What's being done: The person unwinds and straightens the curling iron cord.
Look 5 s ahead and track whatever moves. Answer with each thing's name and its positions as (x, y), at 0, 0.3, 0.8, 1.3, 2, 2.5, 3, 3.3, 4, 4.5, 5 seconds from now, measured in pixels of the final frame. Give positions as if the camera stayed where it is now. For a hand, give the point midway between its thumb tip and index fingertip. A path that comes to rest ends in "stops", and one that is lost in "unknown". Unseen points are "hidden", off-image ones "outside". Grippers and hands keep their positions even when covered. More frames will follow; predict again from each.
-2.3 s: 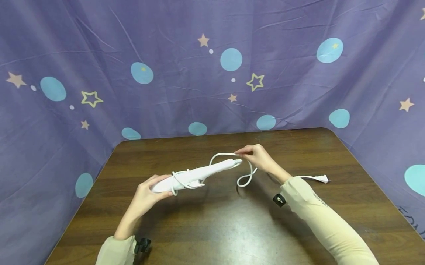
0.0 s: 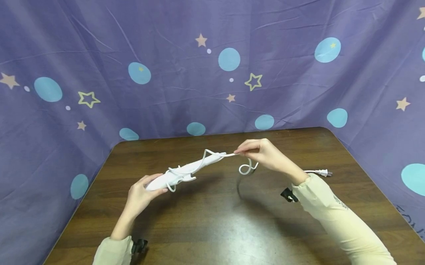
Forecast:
white curling iron: (185, 171) (186, 177) (185, 177) (181, 172) (172, 164) (172, 164) (176, 164) (177, 165) (181, 166) (186, 168) (185, 167)
white power cord with plug: (248, 161) (250, 154) (250, 156) (251, 163) (242, 169) (242, 171) (242, 173) (239, 173) stops
left hand: (159, 182) (160, 186) (158, 187) (154, 184) (147, 180) (147, 180) (150, 180) (152, 180) (157, 180) (161, 180) (161, 180)
right hand: (234, 154) (235, 144) (235, 145) (236, 152) (232, 165) (232, 168) (232, 166) (226, 166) (203, 180) (199, 177) (198, 181)

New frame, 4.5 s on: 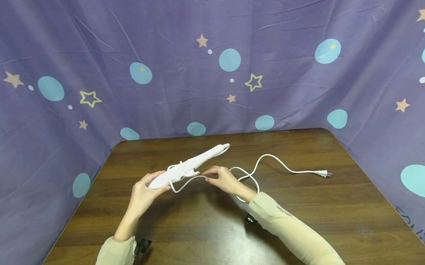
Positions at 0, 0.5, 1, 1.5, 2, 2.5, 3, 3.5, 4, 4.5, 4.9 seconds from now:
white curling iron: (186, 167) (186, 166) (183, 168) (184, 173) (185, 186) (179, 183) (152, 171) (134, 169) (128, 166) (128, 167) (133, 168)
white power cord with plug: (239, 169) (240, 170) (241, 169) (246, 167) (232, 165) (233, 170) (232, 175) (235, 175) (235, 177) (231, 183) (230, 180)
left hand: (162, 180) (161, 179) (158, 180) (158, 184) (158, 193) (150, 192) (126, 186) (110, 185) (105, 182) (106, 184) (114, 183)
right hand: (199, 177) (199, 180) (201, 178) (208, 163) (210, 152) (212, 155) (212, 159) (217, 157) (216, 161) (206, 175) (198, 195)

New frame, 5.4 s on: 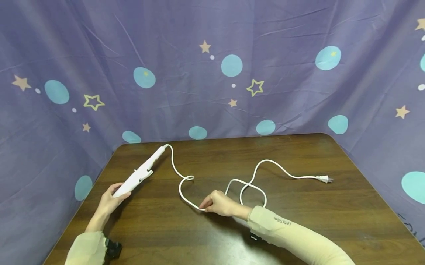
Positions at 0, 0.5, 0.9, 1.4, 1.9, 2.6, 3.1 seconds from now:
white power cord with plug: (228, 185) (231, 186) (233, 184) (231, 189) (231, 189) (230, 186) (231, 207)
left hand: (122, 189) (122, 192) (122, 188) (153, 179) (202, 175) (203, 197) (186, 208)
right hand: (198, 210) (199, 205) (204, 192) (220, 178) (247, 173) (250, 185) (259, 180)

